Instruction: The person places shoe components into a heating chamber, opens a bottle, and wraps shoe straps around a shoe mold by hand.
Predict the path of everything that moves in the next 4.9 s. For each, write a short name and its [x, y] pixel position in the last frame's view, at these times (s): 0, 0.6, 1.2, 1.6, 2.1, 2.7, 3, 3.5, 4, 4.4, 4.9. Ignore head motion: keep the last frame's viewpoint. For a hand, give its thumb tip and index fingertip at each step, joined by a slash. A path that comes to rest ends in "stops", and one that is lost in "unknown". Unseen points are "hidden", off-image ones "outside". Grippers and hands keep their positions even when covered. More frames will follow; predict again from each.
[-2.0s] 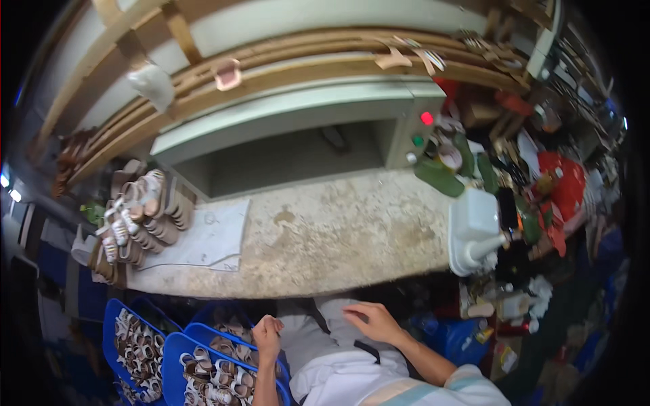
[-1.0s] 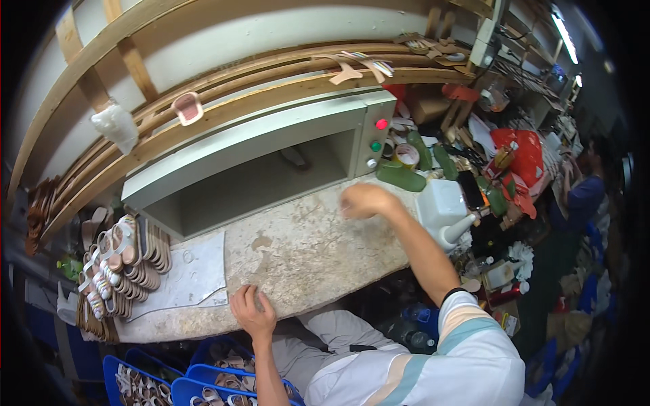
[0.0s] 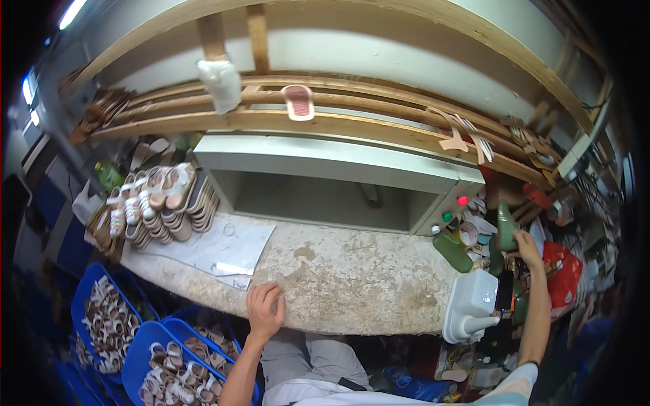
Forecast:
green shoe mold: [506, 226] [382, 301] [369, 305] stops
pink insole with red underside: [298, 103] [294, 95] [342, 272] [340, 281] [338, 283] [353, 299] [357, 307] [344, 319] [340, 328] [317, 330] [311, 336]
left hand: [280, 297]/[278, 289] [298, 117]/[306, 125] [324, 311]/[328, 298] [324, 317]/[327, 305] [326, 321]/[327, 307] [333, 336]/[336, 319] [337, 345]/[339, 328] [339, 365]/[331, 342] [336, 378]/[323, 352] [323, 360]/[297, 315] [315, 357]/[292, 312]
right hand: [515, 233]/[510, 237] [390, 312]/[399, 297] [358, 273]/[345, 269] [351, 284]/[340, 280] [344, 286]/[337, 278] [349, 319]/[331, 299] [349, 331]/[324, 300] [350, 333]/[329, 330] [342, 349]/[326, 341] [324, 353]/[323, 337] [328, 349]/[321, 332]

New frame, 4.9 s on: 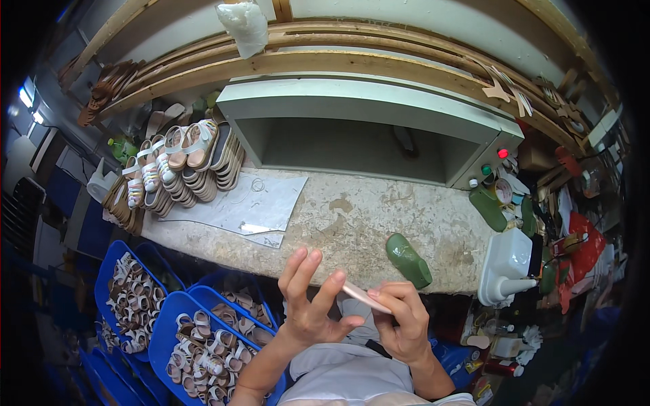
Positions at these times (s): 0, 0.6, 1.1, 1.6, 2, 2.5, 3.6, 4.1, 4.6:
green shoe mold: [408, 261] [408, 261] [408, 261] [408, 261] [408, 261] [408, 261] [406, 259] [390, 247] [390, 247]
pink insole with red underside: [366, 297] [352, 294] [327, 260] [329, 259] [322, 255] [314, 249] [337, 136] stops
tan outsole with white center: [404, 141] [404, 141] [404, 141] [404, 141] [404, 141] [429, 194] [454, 251] stops
pink T-shaped shoe strap: [496, 90] [496, 90] [496, 90] [496, 90] [496, 90] [496, 90] [496, 90] [496, 90] [442, 71]
left hand: [365, 322]/[341, 269] [366, 325]/[359, 304] [307, 248]/[318, 237] [311, 252]/[321, 244] [307, 251]/[315, 243] [311, 249]/[312, 234] [336, 200]/[337, 183] [319, 231]/[319, 216] [323, 229]/[322, 215]
right hand: [373, 311]/[370, 291] [365, 314]/[364, 291] [470, 188]/[478, 190] [477, 185]/[465, 189] [429, 165]/[428, 170] [432, 212]/[442, 201] [408, 282]/[420, 256] [457, 196]/[464, 182] [490, 124]/[487, 109]

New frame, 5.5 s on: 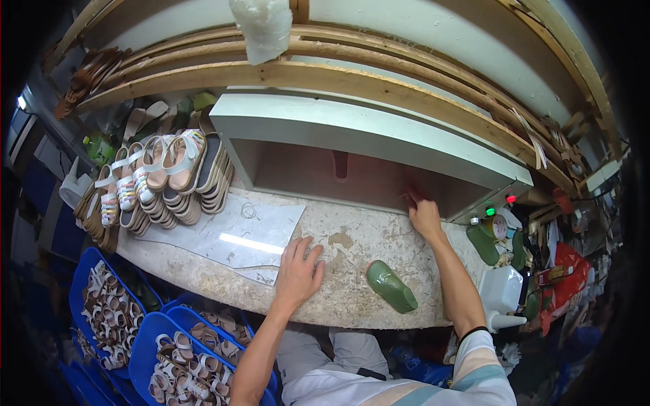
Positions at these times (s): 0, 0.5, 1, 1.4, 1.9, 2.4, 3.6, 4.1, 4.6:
pink T-shaped shoe strap: [408, 195] [419, 179] stops
multicolor striped shoe strap: [536, 148] [536, 148] [542, 136] [395, 218] [300, 183] [304, 181] [323, 171] [305, 176] [314, 193]
right hand: [411, 202]/[409, 193] [439, 199]/[437, 191] [540, 135]/[543, 136] [430, 216]/[429, 216] [324, 190]/[325, 184] [349, 183]/[348, 174] [321, 146]/[320, 142] [309, 152]/[306, 147] [311, 175]/[311, 171]

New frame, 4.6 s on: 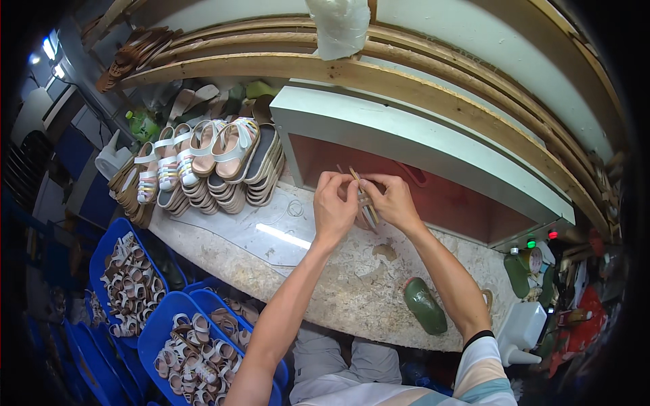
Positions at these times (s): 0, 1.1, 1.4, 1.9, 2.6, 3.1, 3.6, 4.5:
tan outsole with white center: [487, 300] [487, 300] [485, 303] [481, 306] [476, 310] [486, 286] stops
multicolor striped shoe strap: [363, 201] [373, 177] [366, 164] stops
white glue container with spout: [521, 331] [521, 331] [521, 331] [521, 331] [521, 331] [521, 331] [514, 329] [512, 369]
left hand: [356, 184]/[352, 183] [350, 217]/[350, 206] [334, 250]/[337, 241] [340, 293]/[340, 283] [332, 288]/[333, 283] [329, 288]/[329, 284] [327, 290]/[328, 286] [319, 284]/[320, 277]
right hand: [362, 182]/[361, 177] [382, 149]/[384, 142] [383, 175]/[384, 170] [447, 291]/[446, 281] [464, 337]/[485, 324] [473, 323]/[488, 316] [485, 344]/[511, 349] [485, 396]/[503, 391]

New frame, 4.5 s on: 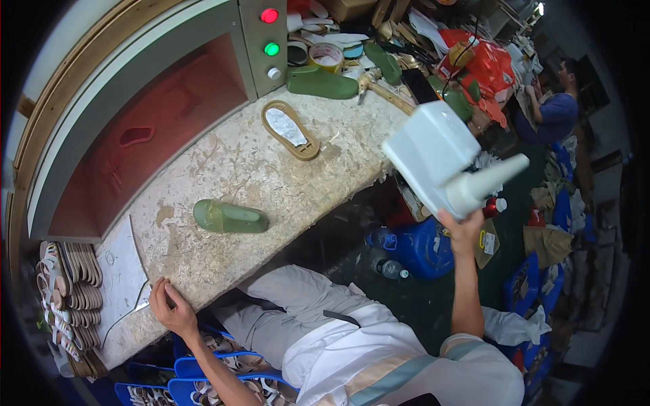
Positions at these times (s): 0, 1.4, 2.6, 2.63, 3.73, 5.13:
white glue container with spout: [439, 160] [420, 196] [429, 194] stops
plastic bottle of amber tea: [458, 57] [458, 57] [458, 57] [458, 57] [415, 233] [319, 257]
white bottle cap: [473, 41] [473, 41] [473, 41] [473, 41] [437, 205] hidden
left hand: [166, 287]/[164, 281] [155, 290]/[153, 286] [164, 286]/[163, 282] [165, 287]/[163, 282] [285, 292]/[292, 245] [329, 269]/[318, 239]
right hand: [440, 212]/[459, 187] [412, 224]/[434, 215] [468, 93]/[476, 90] [465, 84]/[475, 82] [413, 263]/[404, 202] [322, 292]/[335, 244]

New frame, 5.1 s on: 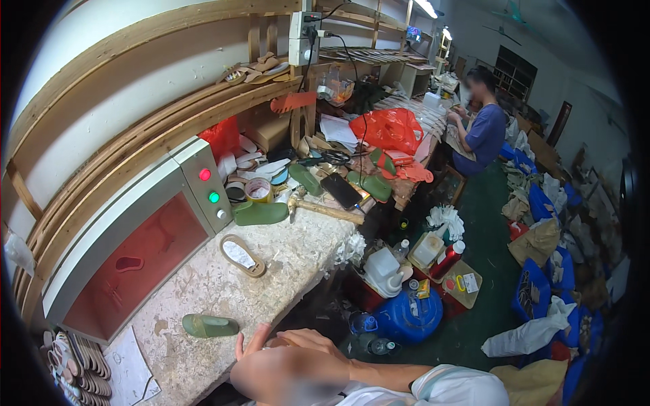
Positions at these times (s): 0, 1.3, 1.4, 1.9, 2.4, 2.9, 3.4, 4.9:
plastic bottle of amber tea: [279, 345] [299, 363] [298, 363] [298, 360] [296, 354] [293, 352] [319, 355] [375, 349]
white bottle cap: hidden [277, 367] [277, 365] [274, 362] [268, 360] [260, 358] [252, 362] [267, 373]
left hand: [276, 347]/[265, 329] [269, 372]/[273, 352] [272, 370]/[274, 351] [274, 377]/[276, 354] [279, 356]/[263, 359] [265, 350]/[255, 365] [251, 361]/[251, 365] [267, 373]/[269, 372]
right hand: [288, 370]/[284, 332] [300, 376]/[286, 340] [299, 377]/[286, 340] [299, 379]/[285, 341] [300, 370]/[287, 333] [299, 368]/[287, 331] [308, 369]/[303, 322] [335, 393]/outside

